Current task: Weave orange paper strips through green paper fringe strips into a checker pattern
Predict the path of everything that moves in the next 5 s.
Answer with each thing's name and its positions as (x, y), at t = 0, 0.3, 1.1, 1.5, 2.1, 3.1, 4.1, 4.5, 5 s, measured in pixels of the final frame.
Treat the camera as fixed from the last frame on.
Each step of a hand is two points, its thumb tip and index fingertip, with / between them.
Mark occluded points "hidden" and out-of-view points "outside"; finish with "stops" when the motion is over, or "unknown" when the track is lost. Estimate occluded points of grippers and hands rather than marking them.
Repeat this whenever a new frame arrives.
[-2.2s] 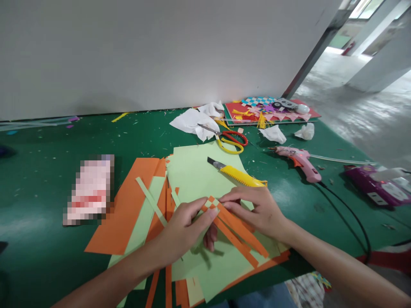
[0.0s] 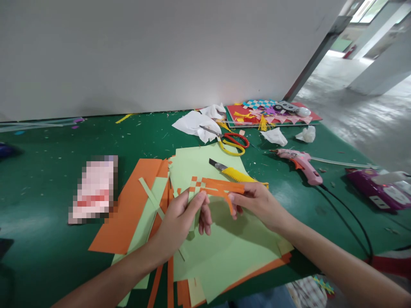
orange and green woven paper strips: (199, 186) (199, 186) (215, 202) (215, 200) (216, 203) (221, 205) stops
left hand: (207, 192)/(207, 207) (207, 192)/(207, 207) (220, 207)/(217, 225) (220, 207)/(218, 224) (221, 209)/(220, 225) (220, 205)/(226, 230) (216, 202)/(226, 237) (220, 208)/(225, 228) (220, 208)/(222, 234)
right hand: (225, 195)/(231, 207) (226, 196)/(231, 205) (220, 216)/(229, 216) (220, 214)/(230, 216) (219, 211)/(225, 213) (221, 208)/(223, 211) (222, 206)/(224, 211) (222, 206)/(222, 210) (226, 207)/(222, 209)

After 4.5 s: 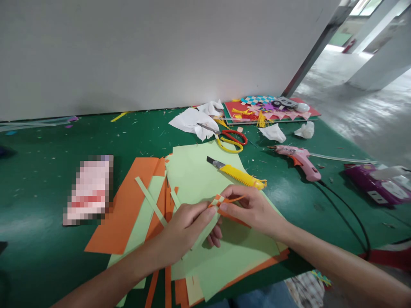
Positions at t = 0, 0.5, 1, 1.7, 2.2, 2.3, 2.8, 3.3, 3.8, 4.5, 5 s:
orange and green woven paper strips: (217, 203) (218, 203) (218, 206) (225, 210) (215, 197) (215, 198) (215, 201) (214, 199) (211, 199) (211, 201) (209, 204)
left hand: (217, 206)/(222, 226) (217, 206)/(219, 232) (218, 210)/(219, 238) (219, 208)/(215, 226) (213, 196)/(212, 211) (214, 197)/(213, 213) (217, 201)/(214, 214) (214, 205)/(210, 218) (207, 211)/(205, 207) (202, 217)/(211, 219) (202, 217)/(209, 220)
right hand: (218, 205)/(219, 208) (222, 206)/(219, 208) (220, 208)/(220, 211) (231, 202)/(219, 200) (220, 209)/(214, 193) (220, 209)/(213, 196) (220, 211)/(212, 200) (218, 213)/(211, 196) (214, 214)/(213, 207) (217, 212)/(215, 213) (214, 212)/(217, 217)

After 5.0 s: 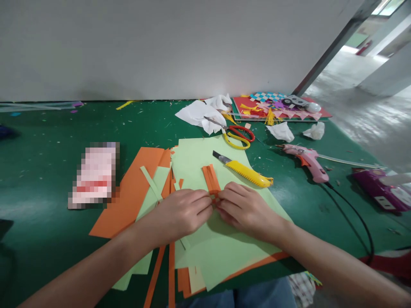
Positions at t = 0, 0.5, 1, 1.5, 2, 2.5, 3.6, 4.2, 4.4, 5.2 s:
left hand: (207, 209)/(214, 213) (207, 208)/(213, 211) (211, 206)/(214, 208) (210, 205)/(208, 206) (209, 206)/(212, 206) (210, 205)/(213, 201) (213, 206)/(220, 200) (213, 206)/(221, 201) (212, 207)/(221, 200) (212, 204)/(213, 197)
right hand: (219, 206)/(222, 211) (225, 204)/(221, 207) (224, 204)/(224, 210) (223, 204)/(222, 208) (223, 202)/(219, 199) (222, 202)/(220, 197) (225, 202)/(225, 195) (224, 201)/(220, 189) (224, 202)/(219, 188) (225, 203)/(218, 194)

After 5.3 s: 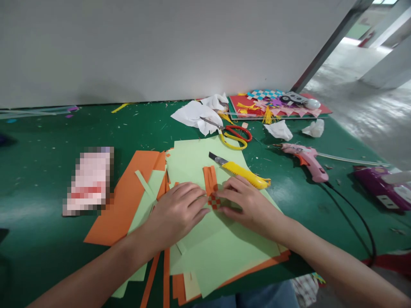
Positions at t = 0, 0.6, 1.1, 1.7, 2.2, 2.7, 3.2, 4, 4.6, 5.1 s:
orange and green woven paper strips: (213, 199) (213, 201) (212, 201) (213, 197) (218, 202) (219, 208) (217, 205) stops
left hand: (207, 208)/(209, 201) (204, 208)/(209, 203) (202, 207)/(210, 202) (208, 202)/(211, 203) (214, 201)/(214, 214) (215, 202)/(211, 217) (217, 206)/(207, 221) (217, 217)/(209, 223) (216, 214)/(210, 226) (218, 209)/(212, 226)
right hand: (221, 207)/(214, 197) (220, 207)/(213, 200) (218, 209)/(213, 200) (217, 201)/(215, 200) (218, 206)/(229, 212) (214, 217)/(228, 223) (214, 222)/(231, 226) (217, 215)/(236, 221) (217, 214)/(231, 219) (221, 207)/(230, 217)

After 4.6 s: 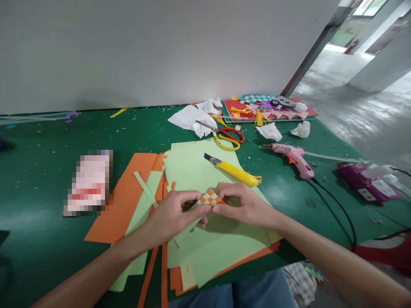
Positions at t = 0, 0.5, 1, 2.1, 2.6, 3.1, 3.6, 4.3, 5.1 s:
orange and green woven paper strips: (211, 198) (210, 200) (208, 200) (207, 200) (205, 198) (208, 205) (209, 206) (208, 205) (202, 193)
left hand: (210, 208)/(205, 220) (211, 204)/(206, 220) (212, 203)/(210, 215) (213, 205)/(208, 219) (211, 202)/(205, 218) (205, 195)/(204, 222) (208, 199)/(207, 222) (207, 197)/(210, 203) (198, 192)/(202, 184)
right hand: (211, 208)/(223, 213) (214, 202)/(223, 211) (219, 198)/(214, 202) (218, 199)/(213, 203) (216, 198)/(216, 207) (211, 213)/(224, 223) (211, 214)/(218, 226) (211, 214)/(216, 223) (224, 182)/(223, 177)

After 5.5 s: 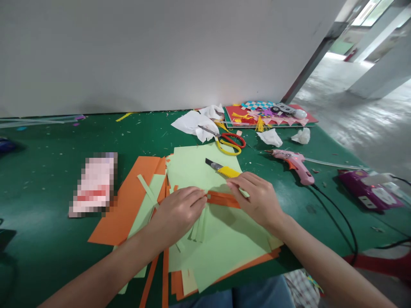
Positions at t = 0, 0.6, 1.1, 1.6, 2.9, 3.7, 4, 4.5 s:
yellow utility knife: (232, 173) (232, 173) (232, 173) (232, 173) (232, 173) (232, 173) (227, 166) (213, 158)
left hand: (203, 205)/(208, 201) (198, 201)/(205, 197) (197, 201)/(204, 198) (197, 201)/(203, 198) (200, 202)/(205, 197) (206, 199)/(206, 198) (207, 201)/(209, 197) (214, 209)/(217, 195)
right hand: (230, 185)/(227, 186) (213, 207)/(208, 200) (212, 202)/(211, 200) (213, 201)/(210, 201) (214, 200)/(212, 197) (240, 181)/(241, 170) (237, 175)/(236, 171) (223, 164)/(222, 157)

